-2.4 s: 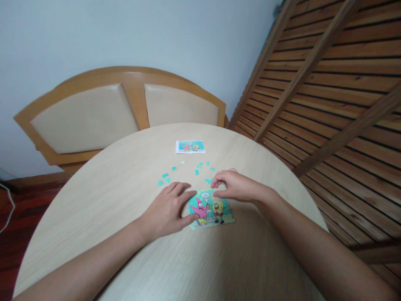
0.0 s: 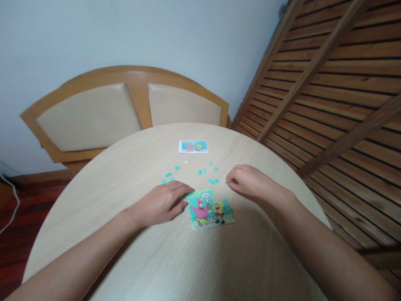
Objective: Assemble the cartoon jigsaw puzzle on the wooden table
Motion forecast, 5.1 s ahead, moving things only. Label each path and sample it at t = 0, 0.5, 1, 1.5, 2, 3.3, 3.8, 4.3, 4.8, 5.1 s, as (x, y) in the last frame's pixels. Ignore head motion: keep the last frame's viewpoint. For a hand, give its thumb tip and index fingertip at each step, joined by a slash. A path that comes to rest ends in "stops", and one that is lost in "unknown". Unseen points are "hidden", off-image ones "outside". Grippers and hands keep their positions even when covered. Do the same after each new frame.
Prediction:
light green puzzle piece: (227, 184) (225, 190) (224, 191) (214, 191) (212, 192) (209, 192) (210, 196) (234, 187) stops
teal puzzle piece: (211, 163) (211, 163) (211, 163) (211, 163) (211, 163) (211, 163) (211, 163) (211, 163) (211, 164) (226, 167)
left hand: (186, 202)/(197, 194) (195, 226)/(205, 200) (190, 224)/(200, 199) (190, 223)/(201, 198) (191, 224)/(200, 199) (192, 224)/(201, 198) (190, 224)/(201, 198) (191, 214)/(199, 194) (168, 181)/(170, 178) (159, 177)/(159, 179)
right hand: (231, 182)/(230, 188) (228, 191)/(225, 189) (227, 194)/(223, 190) (216, 190)/(211, 189) (214, 191)/(209, 193) (213, 195)/(205, 193) (216, 197)/(208, 201) (231, 173)/(225, 174) (218, 174)/(208, 164) (227, 169)/(222, 169)

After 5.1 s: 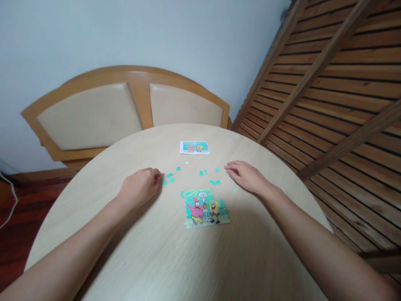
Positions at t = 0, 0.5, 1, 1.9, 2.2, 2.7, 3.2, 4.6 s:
teal puzzle piece: (226, 168) (223, 180) (213, 193) (221, 181) (234, 181) (233, 181) (234, 182) hidden
left hand: (159, 178)/(160, 180) (168, 183)/(166, 184) (198, 228)/(208, 208) (197, 230)/(207, 208) (196, 231)/(208, 207) (195, 230)/(208, 205) unknown
right hand: (228, 171)/(223, 170) (224, 182)/(221, 180) (214, 199)/(211, 194) (223, 182)/(218, 180) (241, 177)/(243, 177) (236, 184)/(233, 182) (238, 185)/(234, 182) (235, 191)/(232, 186)

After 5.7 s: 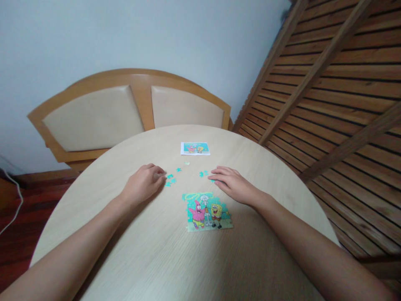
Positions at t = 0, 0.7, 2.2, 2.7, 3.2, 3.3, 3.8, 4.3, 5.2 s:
pale cream puzzle piece: (187, 164) hidden (183, 204) (187, 220) stops
left hand: (165, 176)/(163, 175) (191, 172)/(191, 165) (185, 205)/(187, 211) (189, 216)/(186, 224) (187, 222)/(183, 216) (185, 223)/(185, 217) (185, 224)/(185, 221) (184, 223)/(183, 229) (165, 186)/(168, 185)
right hand: (216, 182)/(208, 179) (215, 181)/(209, 178) (206, 228)/(192, 199) stops

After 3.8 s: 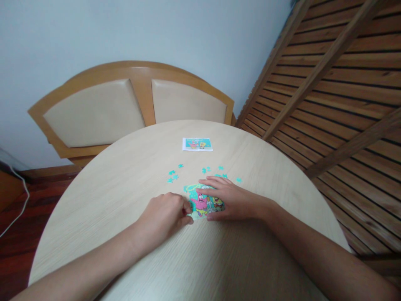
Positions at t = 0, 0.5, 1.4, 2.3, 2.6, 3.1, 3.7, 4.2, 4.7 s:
partly assembled cartoon jigsaw puzzle: (207, 202) (207, 202) (207, 202) (207, 202) (207, 202) (207, 202) (207, 202) (203, 201) (199, 199)
teal puzzle piece: (175, 176) (175, 176) (175, 176) (175, 177) (175, 178) (173, 181) (180, 203) (180, 203) hidden
teal puzzle piece: (170, 180) (170, 180) hidden hidden hidden hidden (167, 188) (169, 189) hidden
teal puzzle piece: (172, 172) (172, 172) (172, 172) (172, 172) (172, 172) (172, 172) (172, 172) (173, 173) (194, 184)
left hand: (187, 221)/(187, 218) (186, 220)/(185, 225) (167, 182)/(170, 181) (174, 179)/(175, 181) (176, 179)/(175, 178) (175, 181)/(176, 183) (179, 190)/(176, 191) (171, 173)/(172, 173) (190, 184)/(193, 186)

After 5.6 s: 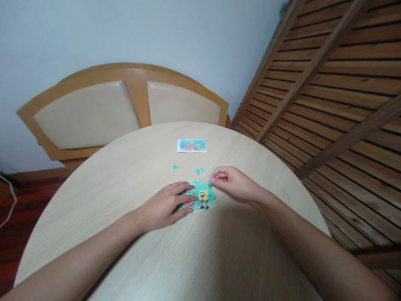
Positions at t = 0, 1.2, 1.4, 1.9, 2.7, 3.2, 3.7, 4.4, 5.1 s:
teal puzzle piece: (211, 182) (218, 197) (218, 197) (218, 195) (215, 194) (216, 195) hidden hidden hidden
right hand: (208, 182)/(210, 183) (219, 198)/(220, 199) (219, 199)/(221, 200) (215, 190)/(213, 192) (216, 190)/(213, 193) (222, 184)/(221, 185) (229, 190)/(224, 182) (228, 194)/(226, 190) (225, 198)/(221, 199)

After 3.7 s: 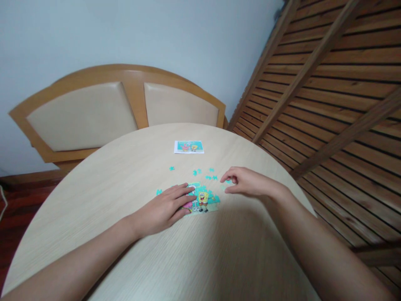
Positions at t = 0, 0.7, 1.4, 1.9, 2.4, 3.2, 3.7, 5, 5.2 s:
light green puzzle piece: hidden (222, 192) (217, 196) stops
teal puzzle piece: hidden hidden hidden hidden hidden (231, 177) (222, 181) (225, 180) (226, 180)
teal puzzle piece: (159, 191) (159, 191) hidden hidden hidden (161, 194) (172, 196) hidden hidden
left hand: (189, 210)/(199, 199) (187, 210)/(197, 199) (188, 210)/(197, 199) (188, 210)/(197, 199) (174, 193)/(175, 189) (159, 193)/(163, 194) (173, 194)/(173, 198) (160, 208)/(166, 207) (163, 204)/(167, 205)
right hand: (226, 191)/(221, 183) (225, 194)/(223, 191) (223, 198)/(218, 200) (220, 198)/(216, 201) (226, 179)/(226, 175) (230, 179)/(228, 177) (224, 182)/(219, 180) (226, 181)/(224, 180) (226, 181)/(224, 180)

